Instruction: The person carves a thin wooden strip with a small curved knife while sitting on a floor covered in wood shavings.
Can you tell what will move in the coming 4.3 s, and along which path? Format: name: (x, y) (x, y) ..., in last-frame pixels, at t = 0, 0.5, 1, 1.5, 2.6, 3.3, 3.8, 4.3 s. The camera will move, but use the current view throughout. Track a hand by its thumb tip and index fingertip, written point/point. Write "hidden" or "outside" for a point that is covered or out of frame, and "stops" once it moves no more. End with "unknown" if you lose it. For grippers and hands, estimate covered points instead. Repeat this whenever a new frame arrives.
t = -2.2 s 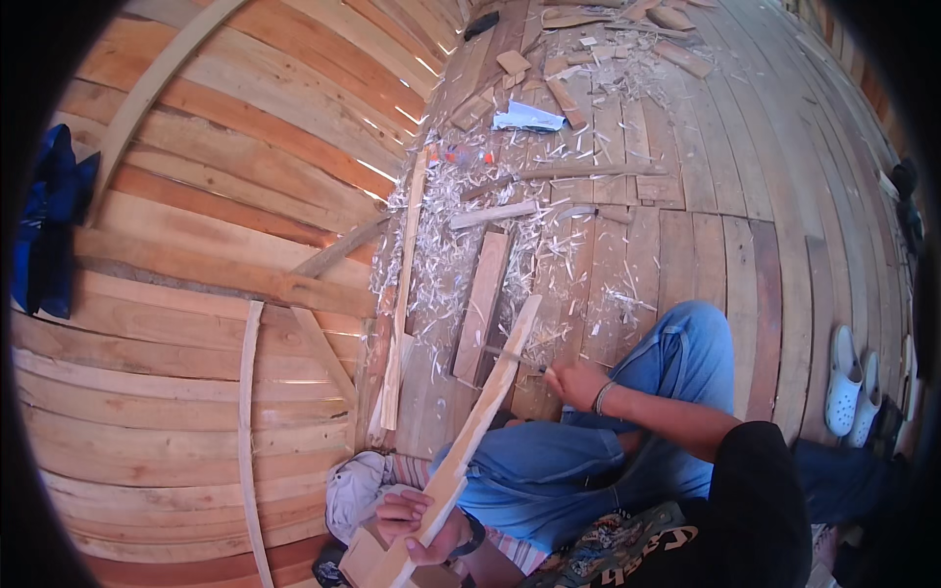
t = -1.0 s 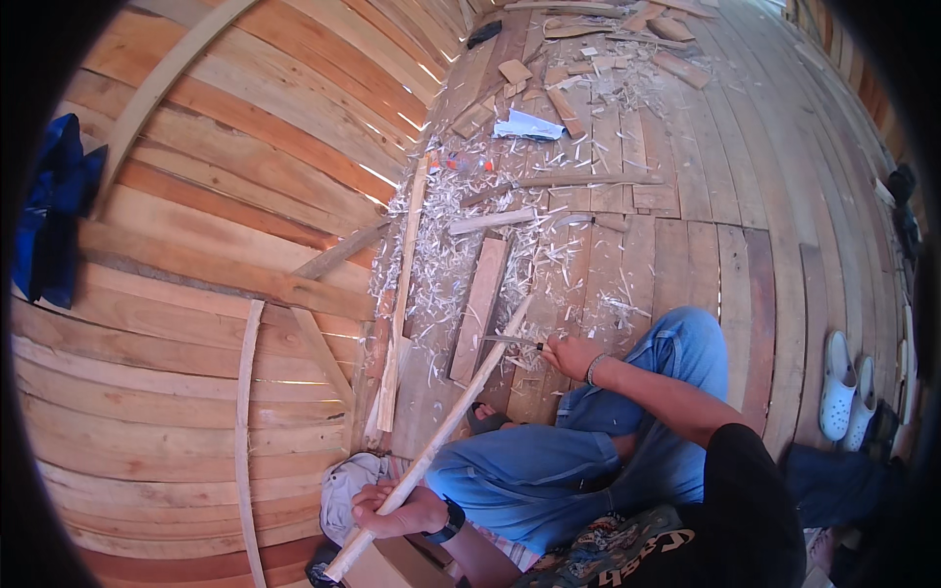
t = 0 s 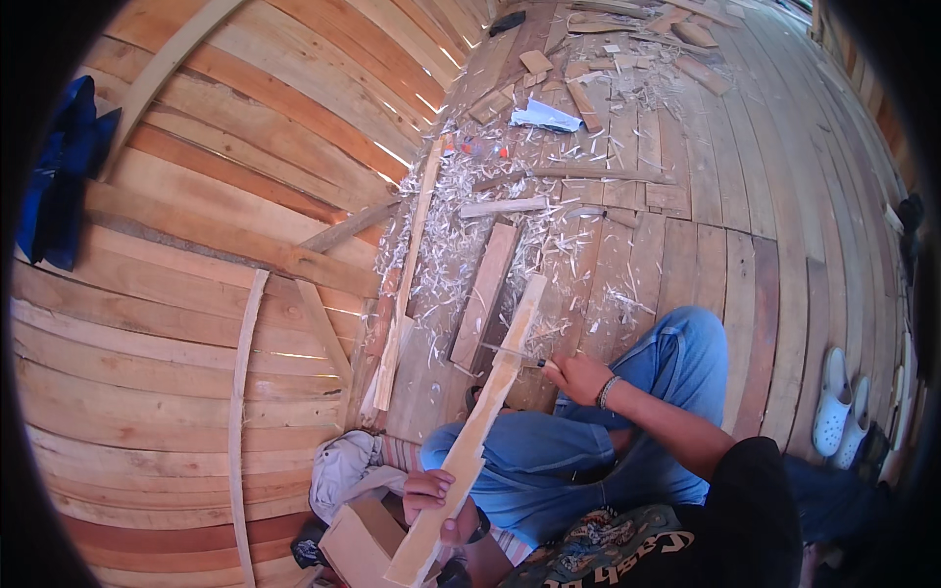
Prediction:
notched pale wooden strip: (478, 423) (477, 424) (485, 424) (491, 425) (469, 418) (485, 425) (511, 426) (507, 422)
small curved knife: (529, 359) (523, 394) (531, 400) (557, 356) (556, 372) (538, 380) (546, 381) (549, 380)
left hand: (452, 520)/(439, 504) (453, 520)/(442, 504) (464, 520)/(453, 507) (475, 522)/(454, 504) (420, 498)/(422, 483) (474, 504)/(457, 494) (516, 517)/(515, 515) (505, 534)/(508, 529)
right hand: (548, 371)/(562, 368) (543, 407)/(556, 399) (550, 405)/(562, 396) (572, 374)/(581, 376) (571, 387)/(578, 398) (558, 390)/(567, 386) (567, 390)/(575, 385) (571, 391)/(583, 385)

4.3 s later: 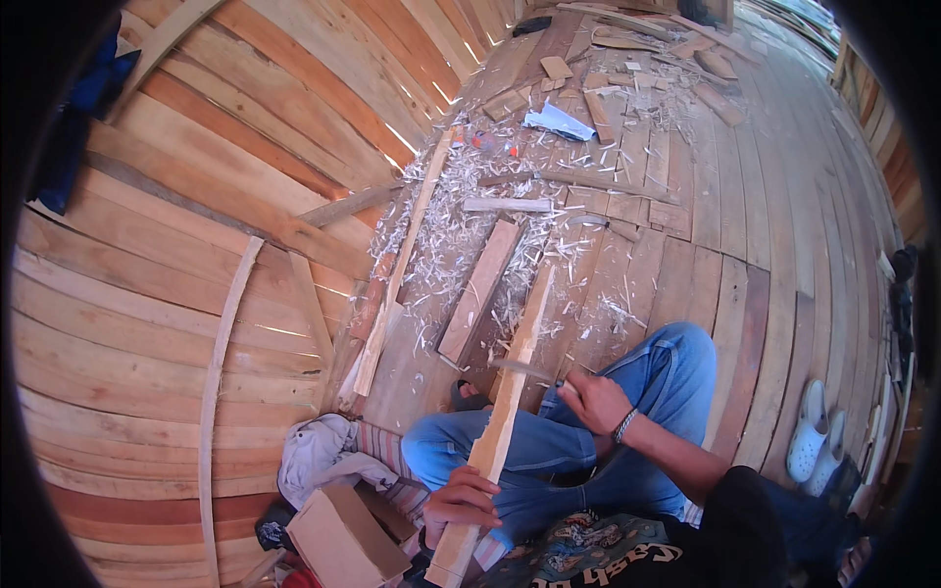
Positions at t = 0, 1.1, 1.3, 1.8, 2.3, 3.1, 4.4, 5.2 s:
notched pale wooden strip: (504, 413) (462, 405) (472, 409) (502, 371) (488, 262) (481, 295) (488, 295) (502, 290)
small curved knife: (543, 376) (558, 358) (565, 354) (533, 324) (548, 241) (517, 266) (557, 260) (554, 248)
left hand: (494, 527)/(497, 522) (442, 484)/(409, 476) (455, 483)/(421, 481) (512, 502)/(476, 492) (492, 379)/(490, 356) (484, 372)/(531, 363) (503, 370)/(527, 358) (541, 366)/(508, 360)
right hand: (563, 390)/(575, 385) (570, 381)/(573, 392) (553, 374)/(550, 382) (522, 331)/(506, 331) (496, 304)/(518, 290) (532, 325)/(528, 320) (509, 333)/(535, 326) (526, 310)/(543, 309)

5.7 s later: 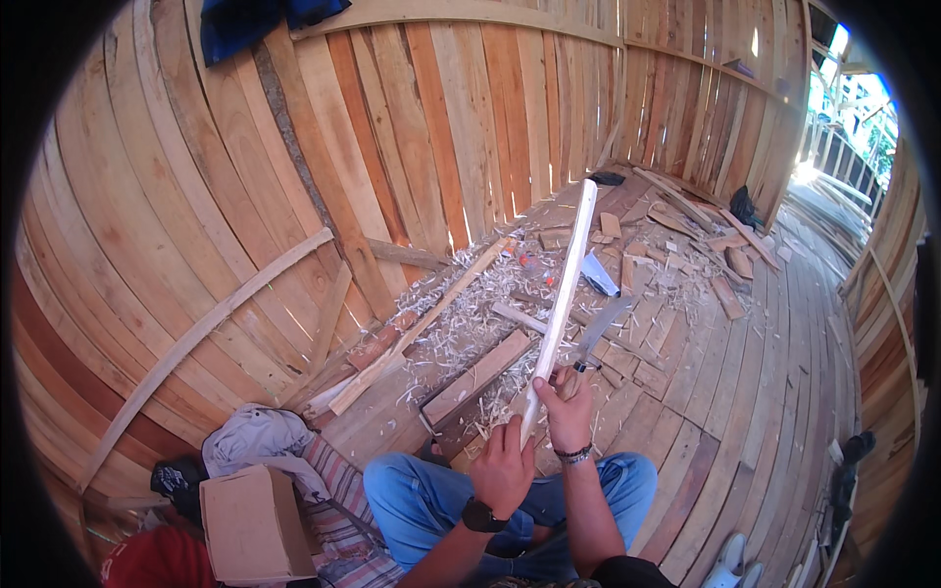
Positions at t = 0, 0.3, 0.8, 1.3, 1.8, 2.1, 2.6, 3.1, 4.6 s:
notched pale wooden strip: (541, 375) (543, 379) (548, 392) (510, 434) (493, 452) (499, 443) (495, 444) (495, 445) (436, 453)
small curved knife: (588, 347) (593, 346) (603, 347) (574, 371) (550, 395) (511, 436) (495, 445) (510, 432) (495, 432)
left hand: (532, 440)/(519, 417) (530, 445)/(523, 410) (511, 504)/(509, 484) (441, 524)/(457, 511) (486, 536)/(461, 502) (479, 523)/(458, 514) (466, 512)/(453, 513) (464, 511)/(456, 512) (345, 516)/(340, 506)
right hand: (537, 381)/(557, 384) (548, 377)/(562, 382) (567, 375)/(574, 372) (546, 379)/(536, 371) (529, 407)/(527, 409) (519, 450)/(529, 452) (513, 451)/(526, 453) (521, 445)/(533, 448) (508, 447)/(511, 452)

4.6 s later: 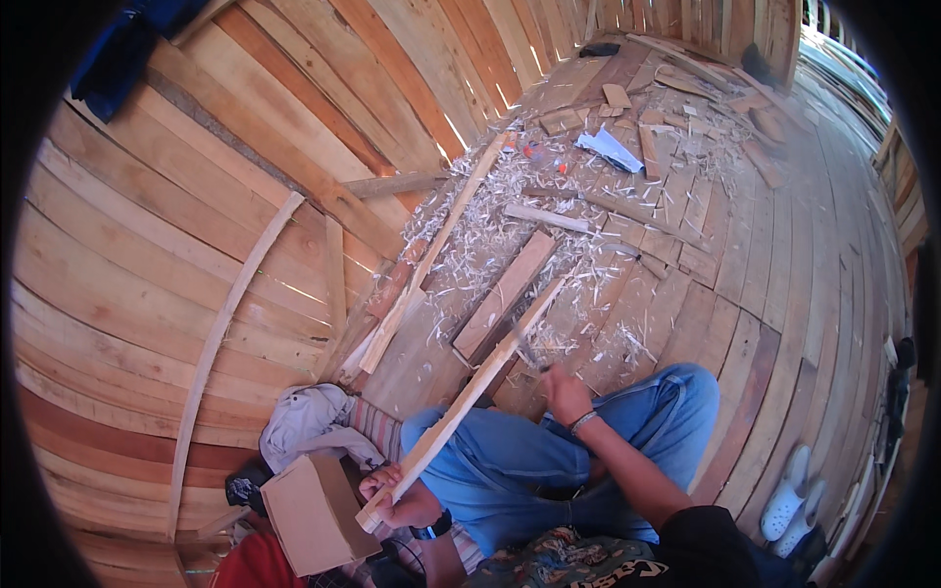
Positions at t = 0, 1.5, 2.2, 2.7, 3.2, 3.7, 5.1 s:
notched pale wooden strip: (465, 403) (460, 405) (466, 410) (527, 314) (456, 187) (455, 339) (486, 377)
small curved knife: (529, 359) (531, 341) (521, 341) (557, 255) (508, 200) (502, 302) (536, 363)
left hand: (382, 496)/(377, 486) (375, 500)/(378, 499) (398, 511)/(396, 503) (464, 499)/(427, 471) (358, 366)/(324, 321) (293, 393)/(312, 342) (362, 443)/(405, 459)
right hand: (547, 374)/(552, 378) (541, 376)/(547, 374) (513, 360)/(525, 370) (529, 301)/(542, 300) (512, 261)/(515, 239) (520, 329)/(509, 306) (543, 386)/(554, 383)

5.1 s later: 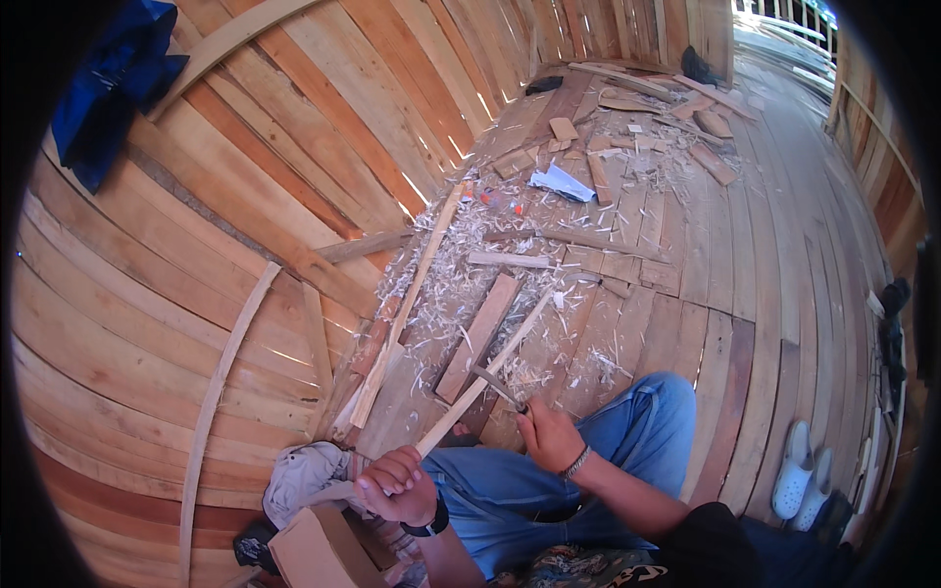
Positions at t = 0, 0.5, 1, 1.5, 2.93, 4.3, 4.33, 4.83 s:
notched pale wooden strip: (456, 410) (459, 404) (462, 400) (470, 396) (476, 397) stops
small curved knife: (507, 394) (494, 396) (486, 402) (490, 398) (513, 389) (513, 383) (507, 387) (515, 384)

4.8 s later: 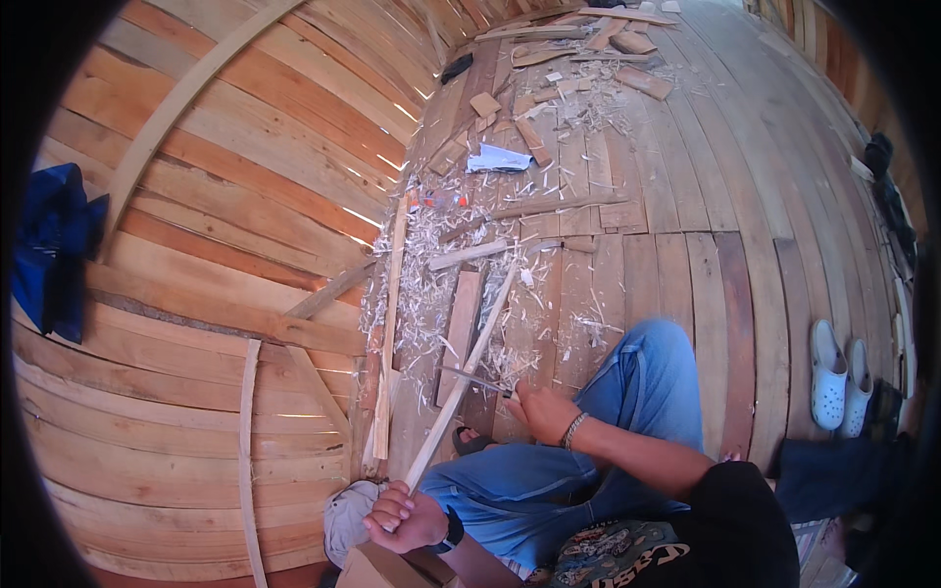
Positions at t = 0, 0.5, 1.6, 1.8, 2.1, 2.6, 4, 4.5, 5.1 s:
notched pale wooden strip: (448, 407) (442, 411) (427, 424) (427, 422) (428, 423) (428, 423) (435, 416) (439, 413) (434, 424)
small curved knife: (491, 385) (485, 392) (456, 423) (465, 404) (453, 426) (457, 414) (484, 386) stops
right hand: (503, 406)/(520, 398) (497, 412)/(511, 400) (479, 427)/(494, 416) (485, 418)/(501, 408) (479, 426)/(495, 412) (483, 422)/(500, 411) (491, 411)/(506, 405) (493, 401)/(506, 395) (499, 403)/(511, 395)

